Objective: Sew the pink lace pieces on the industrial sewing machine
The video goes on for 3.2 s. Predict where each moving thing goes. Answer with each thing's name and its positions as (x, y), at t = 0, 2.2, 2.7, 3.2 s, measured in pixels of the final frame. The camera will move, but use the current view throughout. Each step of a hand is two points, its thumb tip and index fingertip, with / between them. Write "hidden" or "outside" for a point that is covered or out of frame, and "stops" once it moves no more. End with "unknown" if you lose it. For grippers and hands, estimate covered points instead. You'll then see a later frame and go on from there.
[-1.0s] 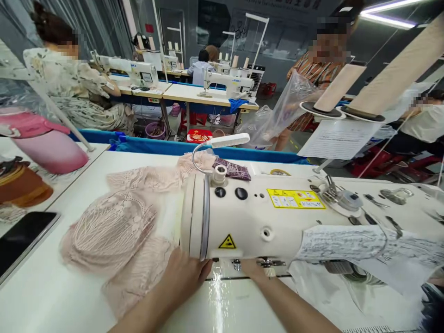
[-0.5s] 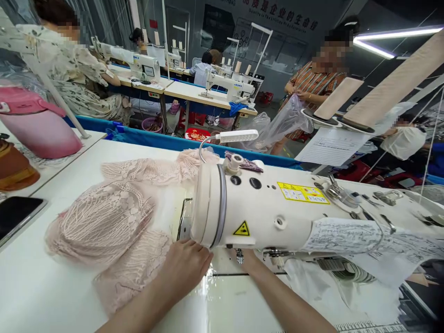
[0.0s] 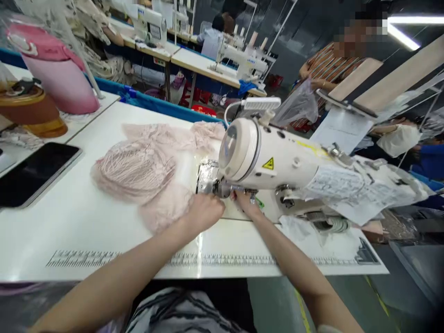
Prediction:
left hand: (214, 206)/(214, 214) (219, 188)/(217, 191) stops
right hand: (233, 187)/(232, 198) (224, 188)/(227, 194) stops

